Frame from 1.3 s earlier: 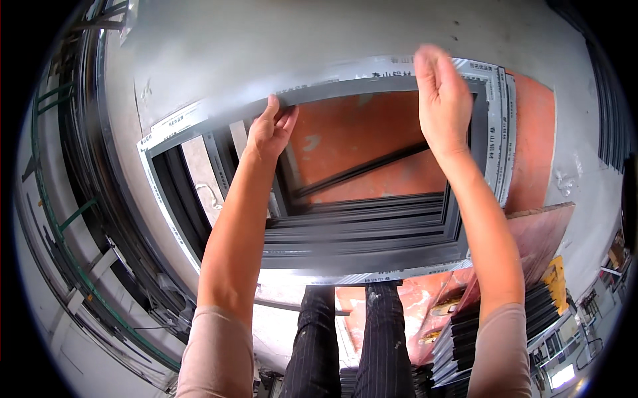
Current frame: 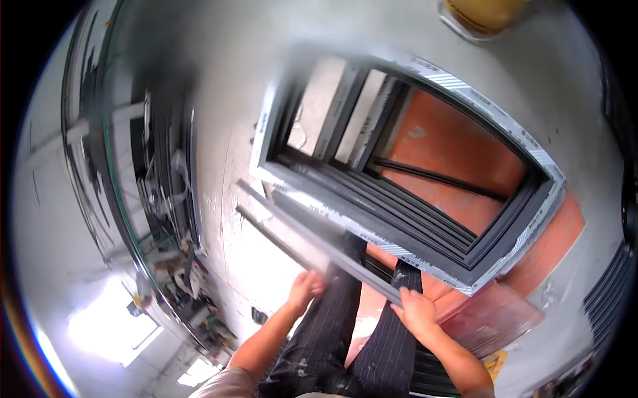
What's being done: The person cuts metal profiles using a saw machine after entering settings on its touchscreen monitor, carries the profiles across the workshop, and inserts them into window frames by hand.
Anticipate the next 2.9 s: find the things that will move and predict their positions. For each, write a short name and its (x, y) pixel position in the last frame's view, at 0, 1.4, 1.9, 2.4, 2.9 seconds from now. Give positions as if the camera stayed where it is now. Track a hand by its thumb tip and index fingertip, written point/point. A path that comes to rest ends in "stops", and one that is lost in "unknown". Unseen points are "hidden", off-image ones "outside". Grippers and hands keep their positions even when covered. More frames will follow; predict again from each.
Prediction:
long dark grey metal profile: (319, 242) (302, 264) stops
left hand: (314, 273)/(318, 275) (349, 346)/(345, 344) (351, 344)/(361, 340) (384, 345)/(393, 337) (334, 356)/(338, 353)
right hand: (394, 306)/(404, 296) (365, 310)/(373, 308) (343, 309)/(349, 307) (302, 272)/(303, 271) (267, 294)/(268, 292)

